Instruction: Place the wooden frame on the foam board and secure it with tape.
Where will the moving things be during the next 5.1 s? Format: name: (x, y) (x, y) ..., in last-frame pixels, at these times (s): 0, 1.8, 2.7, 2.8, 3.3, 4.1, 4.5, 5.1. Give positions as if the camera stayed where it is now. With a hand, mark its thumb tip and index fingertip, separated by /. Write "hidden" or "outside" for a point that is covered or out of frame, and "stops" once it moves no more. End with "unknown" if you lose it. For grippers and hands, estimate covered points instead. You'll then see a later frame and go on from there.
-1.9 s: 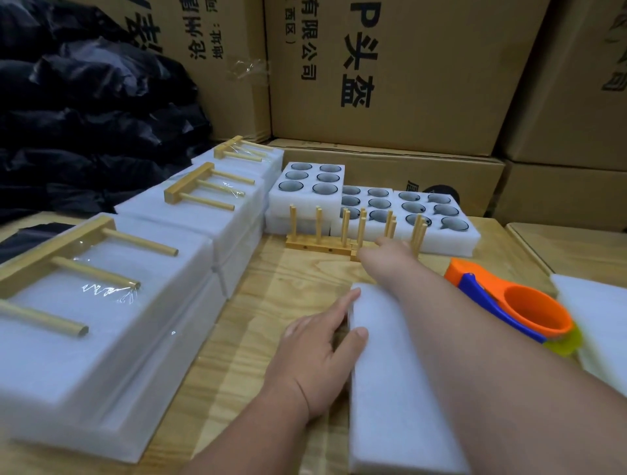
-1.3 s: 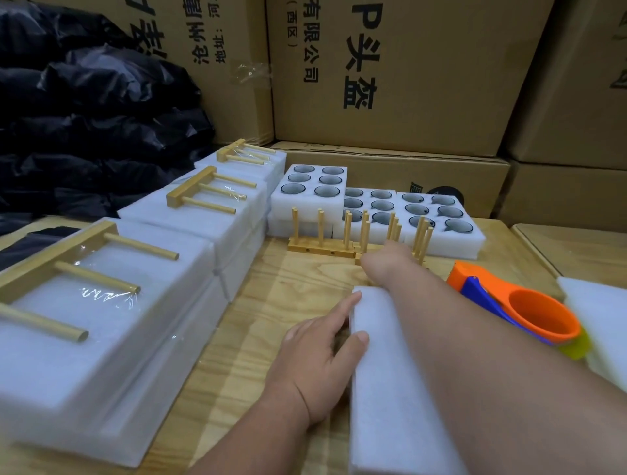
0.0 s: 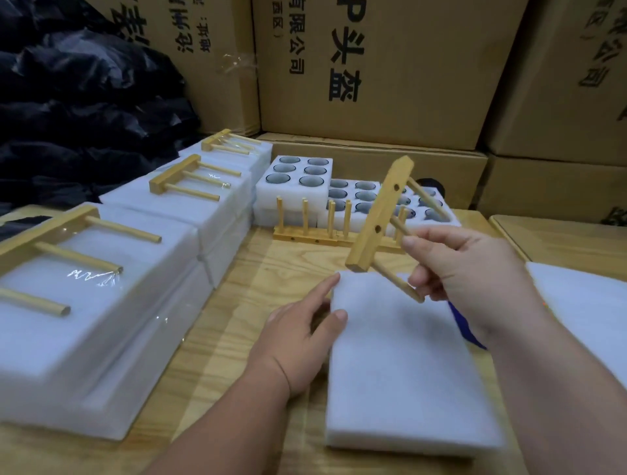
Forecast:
wooden frame with three pegs: (390, 220) (385, 331) stops
orange and blue tape dispenser: (468, 325) (468, 325) (468, 325) (468, 325) (468, 325) (468, 325) (476, 292) (433, 221)
right hand: (405, 240)/(404, 241) (386, 332)/(390, 322) (477, 260)/(484, 262) (474, 275)/(485, 276) (433, 235)/(414, 235) (484, 239)/(469, 232) (464, 312)/(484, 308) (440, 272)/(430, 242)

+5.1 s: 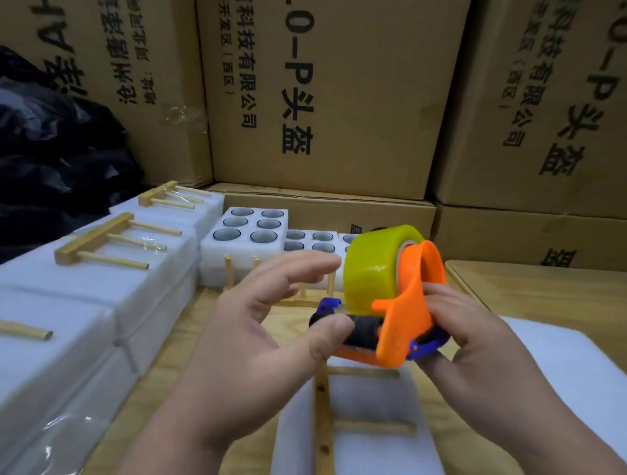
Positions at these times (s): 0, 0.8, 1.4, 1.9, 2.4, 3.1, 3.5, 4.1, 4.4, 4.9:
orange and blue tape dispenser: (387, 297) (384, 304) (378, 320) (387, 344) (407, 362) (399, 350) (412, 346) hidden hidden hidden
left hand: (345, 321)/(343, 264) (351, 353)/(355, 308) (334, 327)/(348, 323) (306, 295)/(318, 293) (328, 309)/(338, 319) (323, 290)/(326, 288) (309, 266)/(301, 256) unknown
right hand: (401, 347)/(387, 315) (411, 357)/(389, 329) (401, 373)/(377, 332) (437, 359)/(418, 350) (445, 318)/(438, 337) (434, 321)/(434, 327) (463, 321)/(445, 321) unknown

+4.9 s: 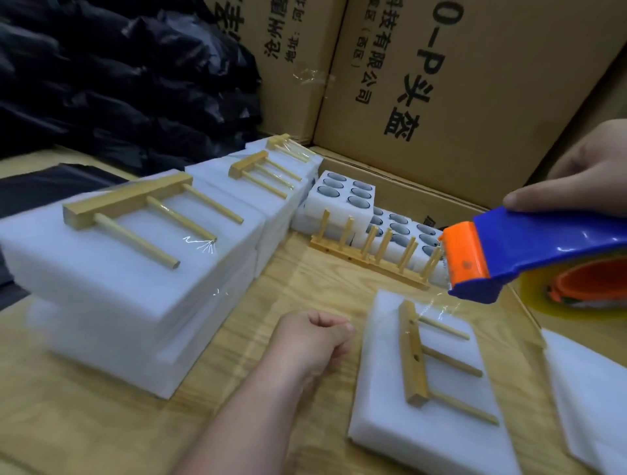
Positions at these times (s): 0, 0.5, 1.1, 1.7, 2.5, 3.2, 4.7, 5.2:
orange and blue tape dispenser: hidden (520, 242) (507, 234) (509, 237) (562, 270) (572, 315) (602, 399) (574, 391)

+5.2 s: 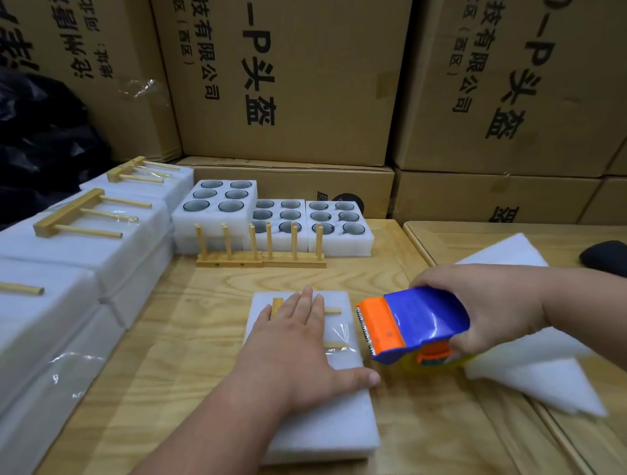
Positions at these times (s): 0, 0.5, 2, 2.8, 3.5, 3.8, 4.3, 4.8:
orange and blue tape dispenser: (419, 326) (428, 336) (433, 333) (389, 342) (379, 277) (386, 290) (394, 295) (394, 295)
left hand: (373, 376)/(319, 290) (373, 375)/(320, 291) (342, 333)/(344, 294) (339, 333)/(339, 305) (343, 332)/(345, 295) stops
right hand: (446, 354)/(412, 304) (444, 360)/(423, 318) (368, 309)/(417, 296) (347, 302)/(351, 305) (380, 280)/(382, 252) (377, 299)/(378, 288) (358, 322)/(349, 328) (360, 322)/(354, 321)

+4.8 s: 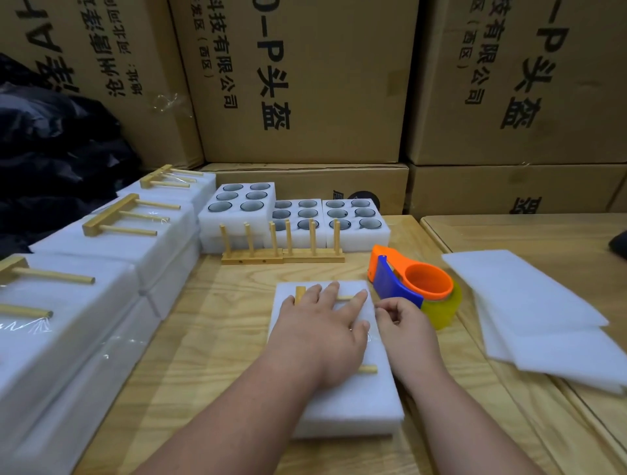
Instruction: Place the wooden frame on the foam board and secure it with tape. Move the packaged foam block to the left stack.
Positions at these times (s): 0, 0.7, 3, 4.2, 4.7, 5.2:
left hand: (361, 317)/(364, 283) (340, 291)/(333, 244) unknown

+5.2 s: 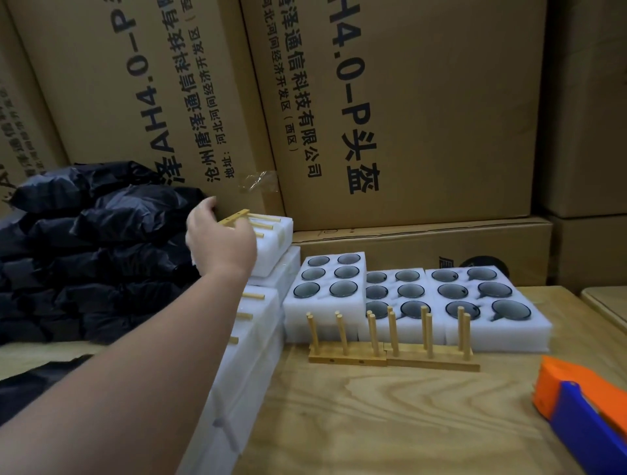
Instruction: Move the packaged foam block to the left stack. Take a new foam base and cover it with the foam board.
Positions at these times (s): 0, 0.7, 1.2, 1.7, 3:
foam base with six glass cups: (326, 286) hidden hidden hidden outside

